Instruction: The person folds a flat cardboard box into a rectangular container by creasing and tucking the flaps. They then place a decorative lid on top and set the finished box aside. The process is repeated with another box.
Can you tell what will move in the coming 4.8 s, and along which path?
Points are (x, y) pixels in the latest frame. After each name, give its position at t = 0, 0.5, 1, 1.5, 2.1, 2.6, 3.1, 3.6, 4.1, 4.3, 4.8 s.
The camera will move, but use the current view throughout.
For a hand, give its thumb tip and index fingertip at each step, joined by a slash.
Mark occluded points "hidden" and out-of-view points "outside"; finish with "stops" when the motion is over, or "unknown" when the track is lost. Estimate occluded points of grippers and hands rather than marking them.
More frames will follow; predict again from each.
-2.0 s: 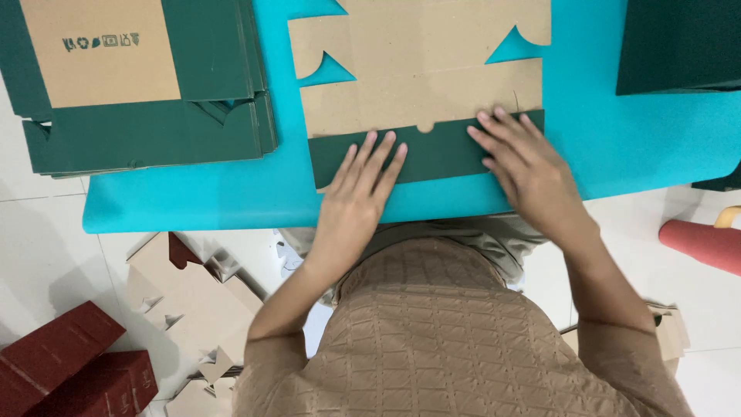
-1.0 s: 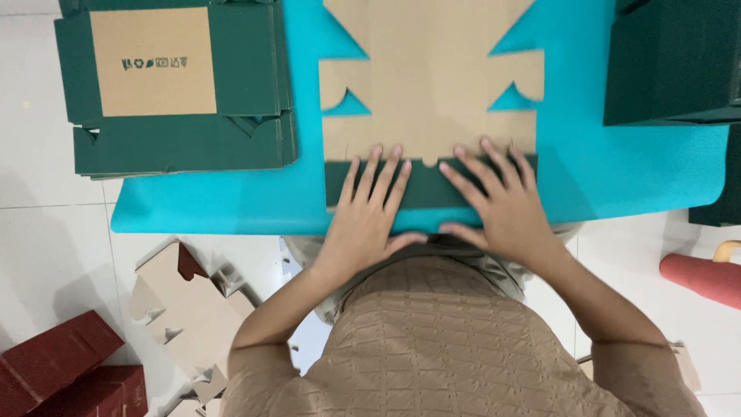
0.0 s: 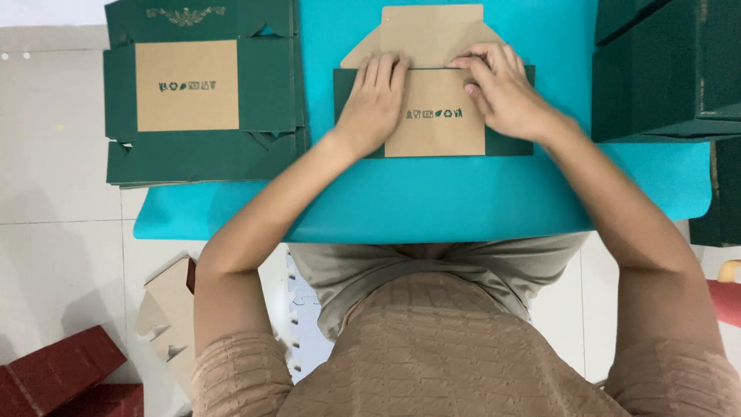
green and brown cardboard box blank: (433, 93) (432, 91) (434, 94) (421, 108) (427, 112) (422, 111) (421, 111) (419, 112) (420, 114) (421, 112) (420, 107)
left hand: (398, 85)/(407, 60) (410, 131)/(393, 80) (421, 158)/(411, 94) (416, 114)/(421, 76) (439, 133)/(428, 79) (438, 134)/(426, 79) (436, 134)/(423, 79) (435, 132)/(422, 79) (435, 134)/(421, 80) (437, 134)/(425, 83) (451, 139)/(445, 143)
right hand: (470, 87)/(453, 65) (423, 172)/(413, 121) (440, 86)/(429, 54) (416, 152)/(449, 110) (523, 112)/(531, 75) (490, 115)/(479, 68) (475, 121)/(473, 75) (484, 141)/(477, 108) (476, 169)/(475, 134) (480, 178)/(479, 147) (491, 133)/(489, 111)

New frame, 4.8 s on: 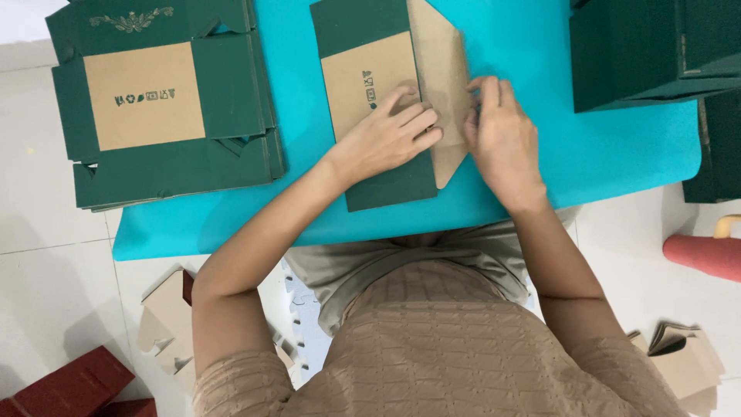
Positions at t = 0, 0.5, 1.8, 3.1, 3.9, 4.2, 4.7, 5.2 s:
green and brown cardboard box blank: (396, 95) (378, 109) (380, 102) stops
left hand: (433, 128)/(427, 132) (245, 140)/(280, 143) (431, 192)/(419, 141) (449, 201)/(431, 144) (406, 217)/(378, 147) (404, 216)/(379, 150) (398, 163)/(371, 150) (393, 150)/(366, 111)
right hand: (477, 116)/(472, 92) (510, 109)/(497, 86) (474, 130)/(477, 112) (457, 178)/(473, 136) (425, 189)/(437, 144) (420, 194)/(420, 153) (440, 181)/(425, 152) (433, 187)/(407, 159)

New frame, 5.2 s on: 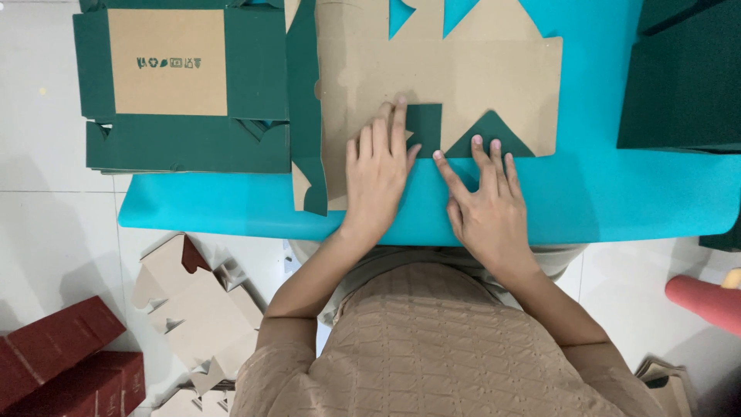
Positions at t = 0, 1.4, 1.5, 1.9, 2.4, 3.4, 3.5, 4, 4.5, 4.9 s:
left hand: (420, 146)/(400, 102) (370, 218)/(339, 152) (370, 214)/(346, 162) (358, 134)/(327, 95) (423, 203)/(405, 148) (296, 232)/(304, 174) (298, 217)/(298, 173) (301, 140)/(270, 103) (370, 188)/(321, 142) (364, 192)/(305, 147)
right hand: (454, 188)/(433, 157) (476, 180)/(472, 159) (476, 181)/(472, 159) (453, 190)/(470, 156) (421, 196)/(418, 155) (424, 196)/(417, 157) (424, 196)/(417, 158) (426, 201)/(423, 158) stops

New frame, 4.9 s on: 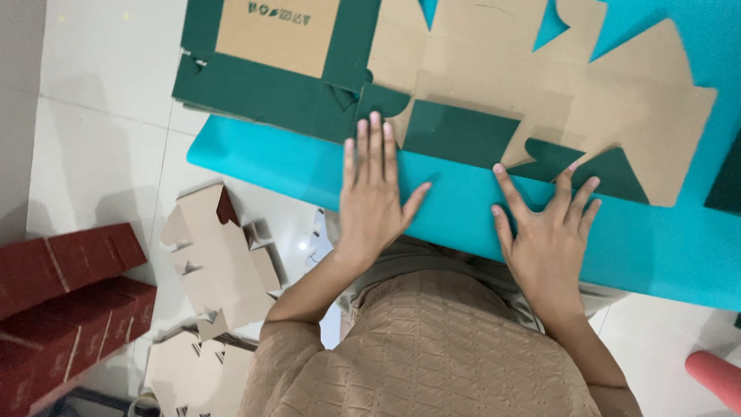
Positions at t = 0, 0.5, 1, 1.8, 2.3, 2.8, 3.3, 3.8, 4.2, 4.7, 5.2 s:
green and brown cardboard box blank: (523, 97) (537, 95) (555, 84) (570, 84) (515, 87) (496, 54) (490, 57) (482, 65) stops
left hand: (433, 181)/(388, 123) (407, 147)/(351, 107) (422, 118)/(391, 46) (553, 202)/(586, 185) (397, 72)/(385, 72) outside (530, 178)/(553, 111) (523, 185)/(543, 137) (518, 184)/(539, 139) (516, 176)/(534, 137) (531, 101)/(534, 72)
right hand: (494, 208)/(500, 165) (507, 205)/(552, 152) (626, 189)/(667, 176) (555, 247)/(631, 217) (579, 192)/(622, 148) (613, 165)/(655, 117) (600, 191)/(617, 130) (622, 128)/(647, 100) (620, 146)/(617, 124) (596, 165)/(592, 134) (541, 170)/(564, 127)

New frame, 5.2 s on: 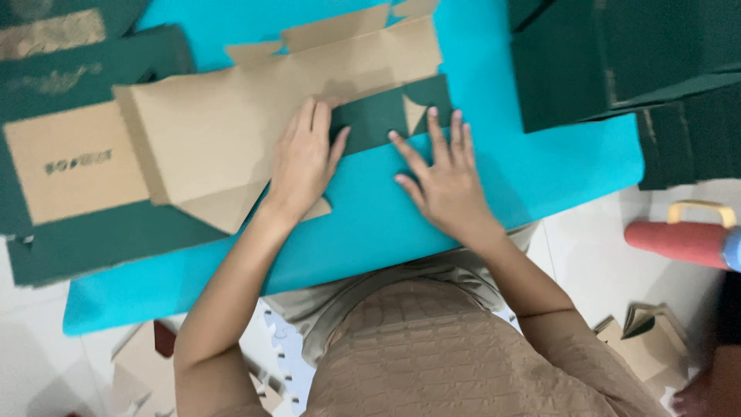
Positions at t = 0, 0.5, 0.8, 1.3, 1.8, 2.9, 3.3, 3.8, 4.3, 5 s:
green and brown cardboard box blank: (289, 122) (285, 123) (289, 121) (293, 119) (294, 117) (334, 139) (330, 141) stops
stack of folded dark green boxes: (628, 56) (628, 56) (645, 46) (614, 14) (570, 3) (479, 43) stops
left hand: (351, 130)/(336, 109) (347, 157)/(359, 135) (352, 157)/(360, 128) (361, 157)/(363, 127) (375, 165)/(365, 122) (383, 185)/(396, 165) (387, 222)/(361, 173) (324, 196)/(311, 175) (389, 227)/(341, 187) (291, 243)/(291, 211)
right hand: (395, 177)/(390, 136) (519, 164)/(624, 175) (569, 109)/(716, 104) (570, 63)/(710, 29) (557, 15)/outside (419, 217)/(407, 172) (420, 211)/(406, 174) (413, 204)/(407, 173) stops

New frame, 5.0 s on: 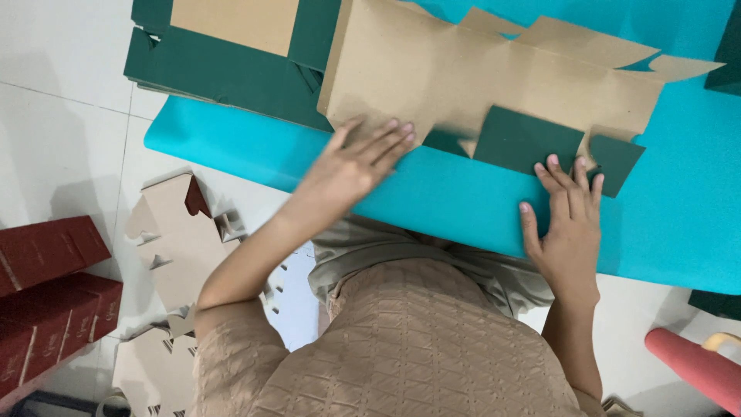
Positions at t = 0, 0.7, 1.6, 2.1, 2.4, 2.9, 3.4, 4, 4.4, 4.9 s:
green and brown cardboard box blank: (486, 95) (501, 95) (505, 96) (490, 91) (490, 87) (494, 88) (489, 87) (493, 85) (501, 93) (495, 98)
left hand: (390, 172)/(412, 142) (386, 124)/(395, 104) (373, 142)/(351, 104) (530, 107)/(525, 81) (523, 142)/(524, 130) (526, 152)/(522, 161) (521, 150)/(524, 165) (529, 158)/(531, 168) (402, 153)/(431, 129) (452, 169)/(464, 164)
right hand: (522, 201)/(537, 171) (531, 210)/(545, 175) (538, 210)/(552, 175) (625, 181)/(694, 161) (633, 194)/(640, 192) (600, 175)/(605, 180) (586, 168)/(582, 171) (558, 166)/(553, 174) (580, 193)/(586, 169) (550, 192)/(550, 190)

